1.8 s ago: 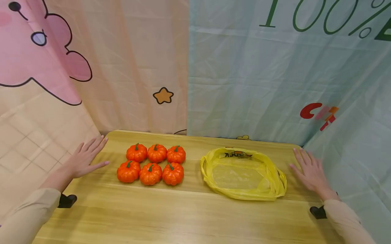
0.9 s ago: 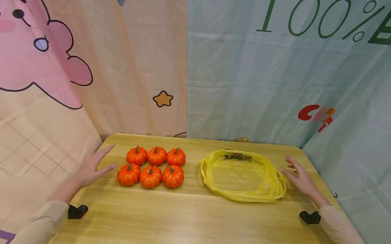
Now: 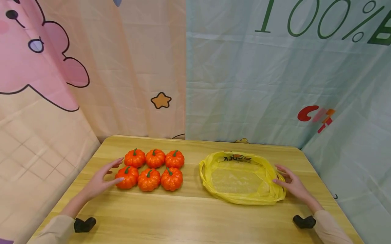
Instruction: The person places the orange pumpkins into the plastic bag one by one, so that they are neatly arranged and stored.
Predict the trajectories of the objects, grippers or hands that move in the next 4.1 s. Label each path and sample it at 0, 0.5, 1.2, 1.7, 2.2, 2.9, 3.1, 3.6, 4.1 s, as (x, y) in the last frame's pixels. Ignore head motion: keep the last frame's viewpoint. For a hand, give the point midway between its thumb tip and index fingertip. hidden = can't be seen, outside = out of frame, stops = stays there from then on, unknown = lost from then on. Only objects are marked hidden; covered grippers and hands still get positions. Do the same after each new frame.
small orange pumpkin: (127, 178) (127, 178) (127, 177) (127, 177) (127, 177) (126, 176) (124, 175) (128, 171) (140, 171)
left hand: (120, 169) (123, 174) (126, 176) (126, 177) (125, 177) (124, 176) (121, 175) (125, 171) (138, 170)

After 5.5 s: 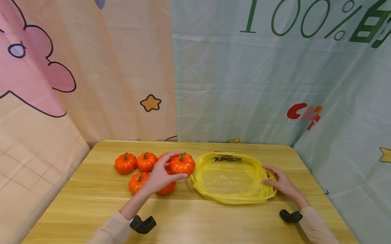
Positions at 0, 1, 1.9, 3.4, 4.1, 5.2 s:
small orange pumpkin: (182, 165) (215, 164) (237, 166) (249, 167) stops
left hand: (183, 165) (216, 163) (240, 165) (249, 166) stops

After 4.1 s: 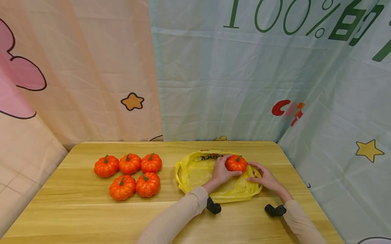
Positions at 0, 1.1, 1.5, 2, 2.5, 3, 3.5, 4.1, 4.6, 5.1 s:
left hand: (237, 164) (234, 165) (232, 163) (223, 159) (208, 157) (191, 155) (171, 158) (143, 158) (121, 160) (104, 162)

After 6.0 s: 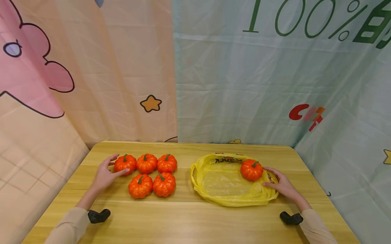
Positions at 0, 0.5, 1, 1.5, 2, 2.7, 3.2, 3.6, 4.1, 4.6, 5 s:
small orange pumpkin: (125, 165) (125, 165) (125, 165) (125, 165) (123, 163) (130, 157) (146, 157) (160, 158) (177, 158) (193, 158) (206, 162)
left hand: (120, 162) (122, 162) (121, 163) (121, 164) (119, 161) (126, 155) (143, 155) (157, 156) (174, 156) (191, 157) (205, 160)

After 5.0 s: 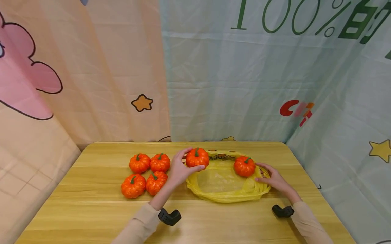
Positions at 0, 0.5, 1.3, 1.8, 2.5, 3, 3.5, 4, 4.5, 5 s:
small orange pumpkin: (197, 159) (210, 161) (222, 164) (223, 165) stops
left hand: (197, 158) (211, 159) (223, 162) (224, 163) (224, 165) (222, 166) (222, 166) (220, 165) (211, 164) (193, 161)

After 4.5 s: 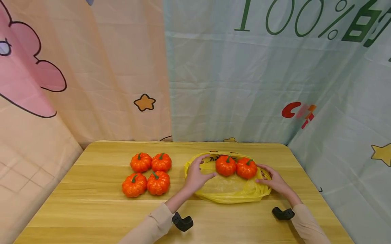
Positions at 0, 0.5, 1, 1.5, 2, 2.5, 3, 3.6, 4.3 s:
left hand: (212, 165) (194, 162) (176, 159) (160, 161) (140, 166) (133, 175) (135, 181) stops

